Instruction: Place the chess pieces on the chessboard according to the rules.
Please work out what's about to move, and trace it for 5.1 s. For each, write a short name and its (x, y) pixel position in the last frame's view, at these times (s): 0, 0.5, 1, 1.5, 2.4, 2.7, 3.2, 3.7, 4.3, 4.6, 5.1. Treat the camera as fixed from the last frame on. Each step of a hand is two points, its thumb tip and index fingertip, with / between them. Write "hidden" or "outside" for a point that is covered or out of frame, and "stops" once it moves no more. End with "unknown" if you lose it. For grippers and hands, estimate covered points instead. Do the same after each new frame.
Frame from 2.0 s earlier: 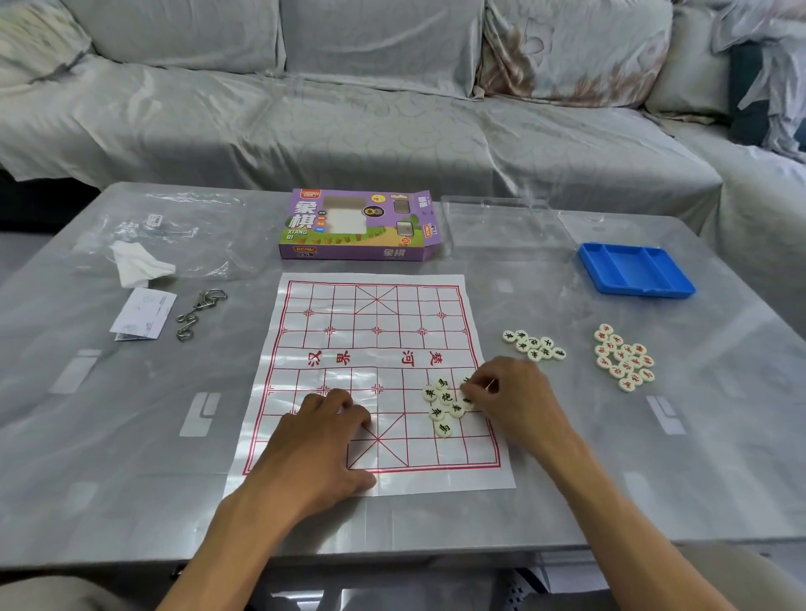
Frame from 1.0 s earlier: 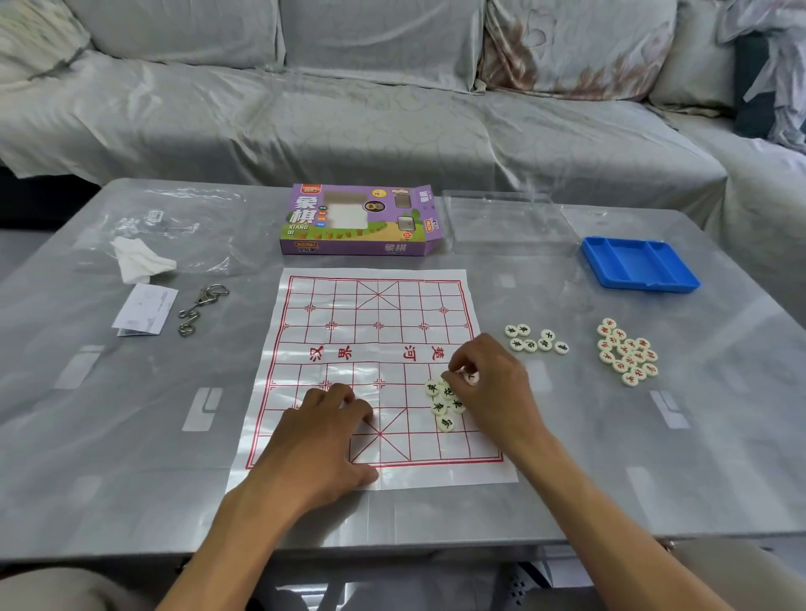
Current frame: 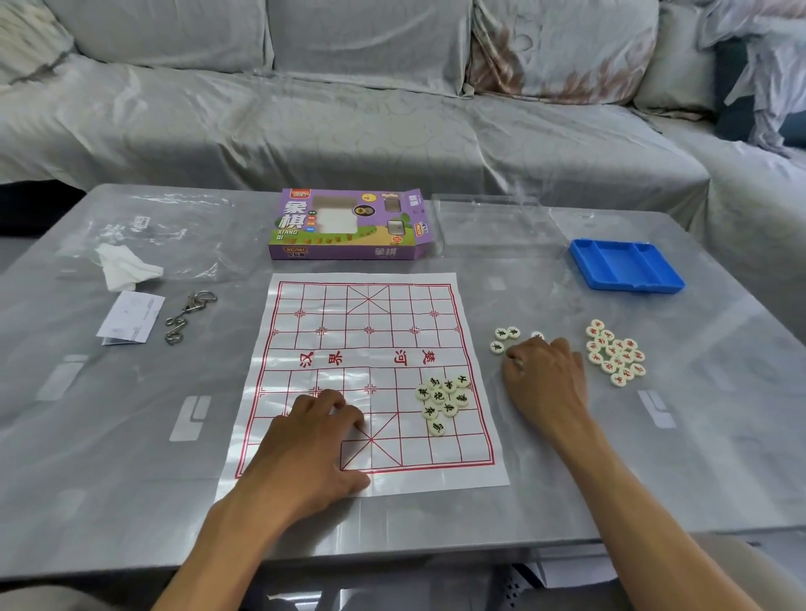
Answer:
cream chess piece with dark character: (515, 357) (447, 422) stops
cream chess piece with dark character: (532, 357) (532, 357) (533, 370) (468, 426) (463, 424) stops
cream chess piece with dark character: (551, 350) (551, 350) (551, 350) (551, 350) (401, 424) stops
cream chess piece with dark character: (496, 346) (496, 346) (496, 346) (496, 346) (496, 346) (496, 346) (487, 348) (401, 405) stops
cream chess piece with dark character: (536, 336) (536, 336) (536, 336) (536, 336) (536, 336) (536, 336) (536, 336) (536, 336) (446, 370) (424, 377) (407, 395)
right hand: (519, 354)/(512, 366) (439, 419)/(456, 428) (531, 371)/(521, 369) (468, 409)/(467, 410) (398, 426)/(409, 431) (484, 343)/(482, 338) (471, 346)/(479, 349) (529, 331)/(528, 317) (446, 370)/(447, 361) (418, 382)/(419, 372) (426, 392)/(422, 392)

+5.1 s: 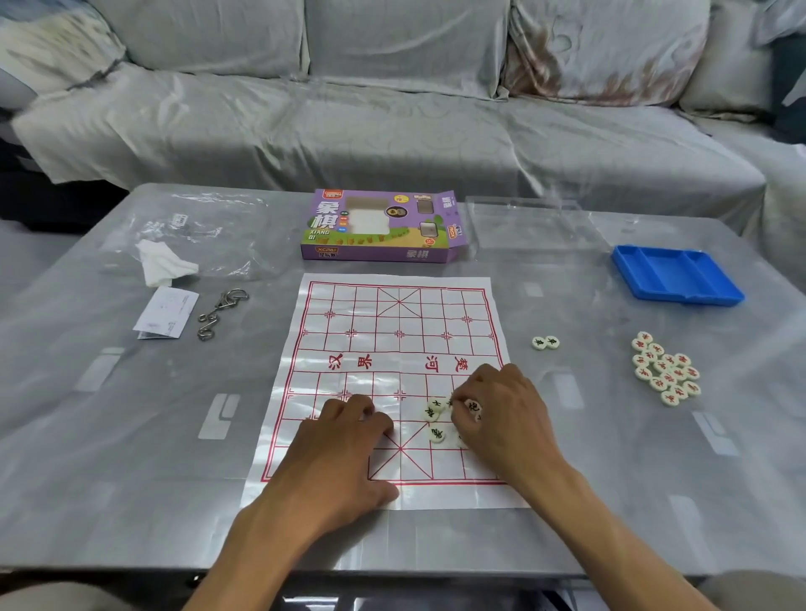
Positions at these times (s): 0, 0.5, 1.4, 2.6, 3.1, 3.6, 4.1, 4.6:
cream chess piece with dark character: (539, 343) (539, 343) (429, 388) (419, 399) stops
cream chess piece with dark character: (552, 343) (552, 343) (552, 343) (473, 376) (453, 377) (457, 387) (448, 396) (448, 396)
left hand: (404, 479)/(401, 420) (406, 478)/(403, 417) (408, 477)/(402, 416) (407, 481)/(405, 423) (406, 476)/(403, 421) (408, 482)/(406, 423) (425, 471)/(411, 389) (420, 453)/(410, 397)
right hand: (459, 402)/(455, 401) (462, 372)/(456, 368) (425, 385)/(431, 384) (467, 380)/(462, 367) (449, 377)/(448, 373) (446, 386)/(444, 375) (475, 379)/(472, 360) (659, 390)/(666, 399)

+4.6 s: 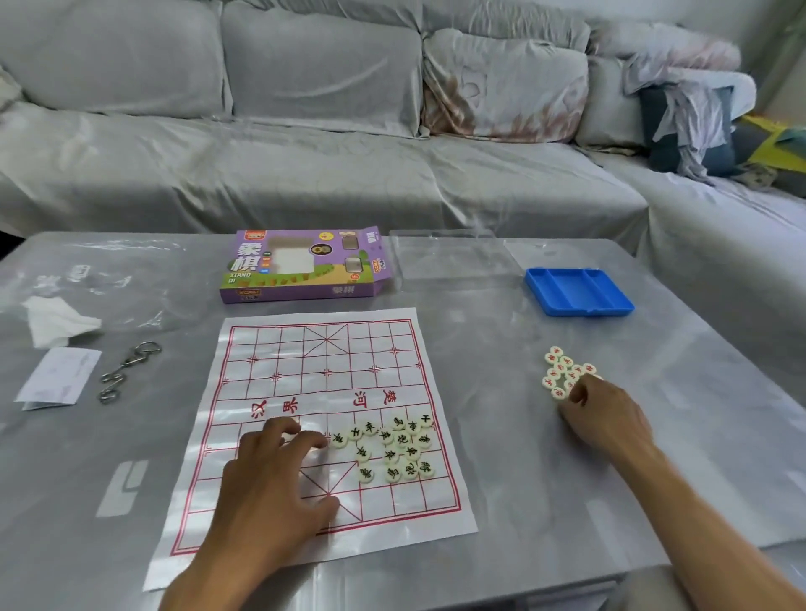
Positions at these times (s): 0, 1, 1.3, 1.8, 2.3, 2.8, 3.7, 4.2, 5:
cream chess piece with red character: (569, 398) (372, 379) stops
cream chess piece with red character: hidden hidden (551, 381) (439, 349) (374, 363) stops
cream chess piece with red character: hidden hidden hidden (524, 373) (501, 362) (476, 351) (394, 367) stops
cream chess piece with red character: hidden hidden hidden hidden hidden hidden (549, 378) (548, 368) (390, 382)
cream chess piece with red character: hidden hidden hidden hidden hidden hidden (570, 440) (570, 440) (498, 408)
right hand: (569, 400)/(575, 408) (415, 360)/(415, 367) (544, 377)/(550, 387) (439, 347)/(439, 348) (498, 356)/(500, 345) (476, 352)/(478, 351) (555, 382)/(557, 381) (546, 370)/(548, 374) (535, 416)/(563, 401)

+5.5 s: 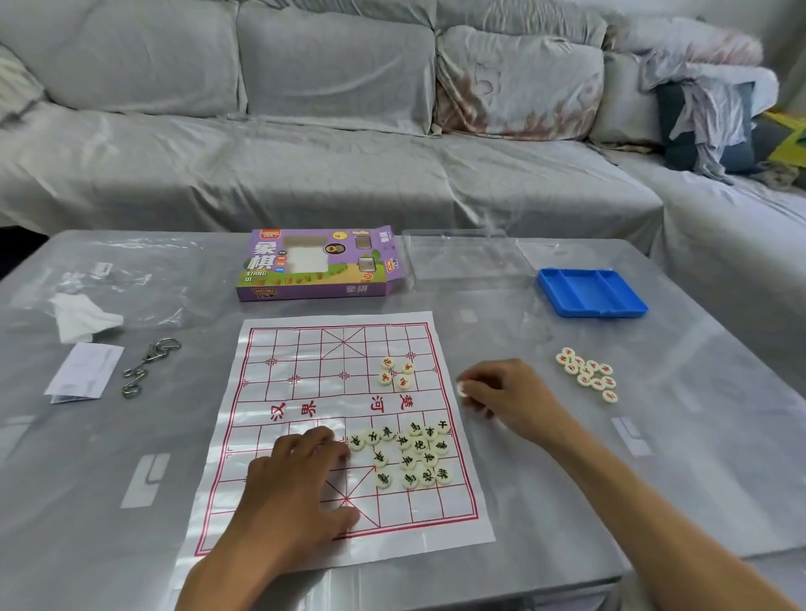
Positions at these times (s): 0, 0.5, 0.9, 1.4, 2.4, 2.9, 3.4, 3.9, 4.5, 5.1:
cream chess piece with red character: (463, 388) (417, 378) stops
cream chess piece with red character: hidden hidden (582, 376) (434, 378) stops
cream chess piece with red character: hidden hidden hidden hidden (442, 347) (425, 362) stops
cream chess piece with red character: hidden hidden hidden hidden hidden hidden (542, 376) (411, 350) stops
cream chess piece with red character: hidden hidden hidden hidden hidden hidden hidden hidden (540, 361) (396, 354)
right hand: (462, 383)/(454, 387) (591, 375)/(591, 372) (576, 381)/(581, 377) (444, 368)/(445, 374) (436, 348)/(439, 351) (559, 360)/(558, 358) (540, 378)/(530, 376) (409, 346)/(421, 362) (533, 361)/(538, 361) (460, 341)/(458, 345)

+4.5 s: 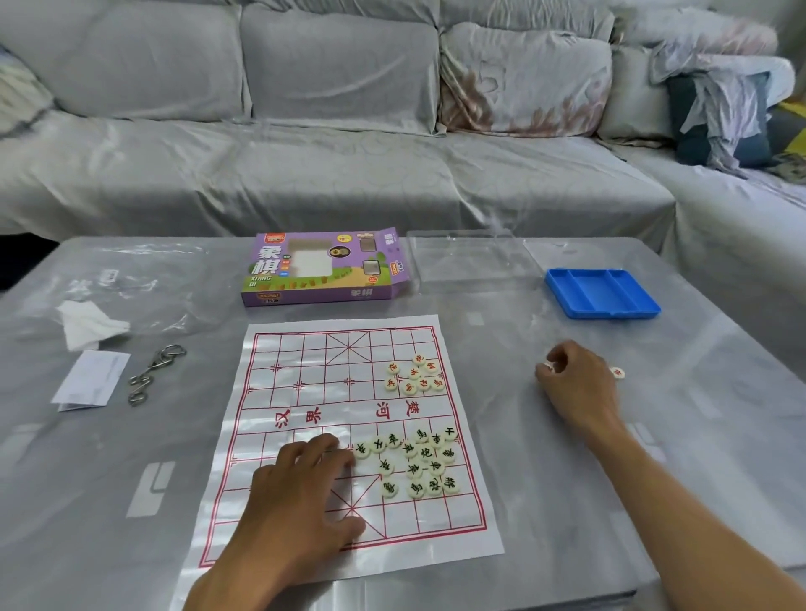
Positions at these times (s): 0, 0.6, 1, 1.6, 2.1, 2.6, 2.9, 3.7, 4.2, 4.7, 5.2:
cream chess piece with red character: (549, 365) (402, 359) stops
cream chess piece with red character: hidden (562, 369) (557, 368) (367, 374) (376, 375) stops
cream chess piece with red character: hidden hidden hidden hidden hidden (579, 374) (529, 370) (378, 386) (374, 393) stops
cream chess piece with red character: hidden hidden hidden hidden hidden hidden hidden (562, 370) (565, 375) (418, 370) (359, 386)
left hand: (372, 517)/(365, 447) (367, 514)/(363, 447) (377, 512)/(368, 445) (369, 508)/(361, 443) (371, 511)/(361, 449) (364, 478)/(361, 451) (363, 476)/(360, 447) (361, 475)/(357, 445) (363, 472)/(362, 460) (358, 465)/(361, 447) (353, 478)/(354, 465)
right hand: (541, 365)/(547, 365) (467, 345)/(465, 349) (558, 368)/(556, 373) (370, 370)/(368, 371) (562, 368)/(558, 357) (574, 379)/(575, 374) (516, 373)/(514, 364) (386, 387)/(382, 374) (562, 371)/(557, 371) (410, 368)/(416, 368) (510, 348)/(510, 336)

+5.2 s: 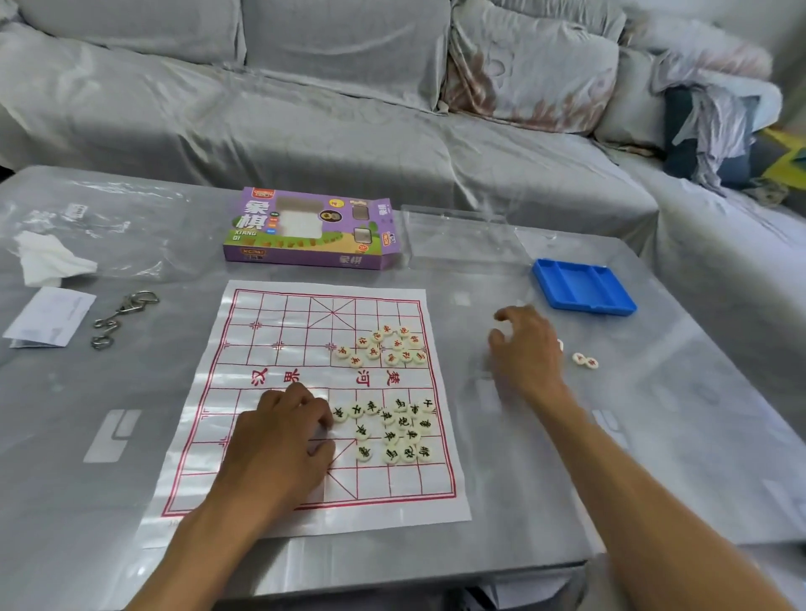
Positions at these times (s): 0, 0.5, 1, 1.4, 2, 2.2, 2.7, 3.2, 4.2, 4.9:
cream chess piece with red character: (552, 346) (551, 345) (349, 327) (339, 335) stops
cream chess piece with red character: (549, 341) (549, 341) (549, 341) (549, 341) (499, 327) (373, 320) (359, 330) stops
cream chess piece with red character: (579, 358) (579, 358) (579, 358) (579, 358) (579, 358) (579, 358) (579, 358) (560, 359) (361, 315) (361, 315)
cream chess piece with red character: (592, 363) (592, 363) (592, 363) (592, 363) (592, 363) (592, 363) (592, 363) (521, 347) (386, 317) (376, 324)
left hand: (330, 440)/(331, 428) (338, 442)/(334, 429) (332, 434)/(331, 418) (336, 440)/(334, 422) (343, 427)/(338, 413) (341, 424)/(338, 400) (339, 430)/(334, 409) (348, 433)/(340, 412) (347, 420)/(344, 393) (343, 425)/(341, 405)
right hand: (496, 329)/(496, 317) (545, 344)/(544, 346) (365, 321)/(356, 327) (456, 314)/(448, 302) (499, 328)/(499, 322) (375, 318)/(370, 317) (498, 332)/(491, 318) (567, 362)/(555, 358) (388, 313)/(383, 317) (372, 374)/(397, 313)

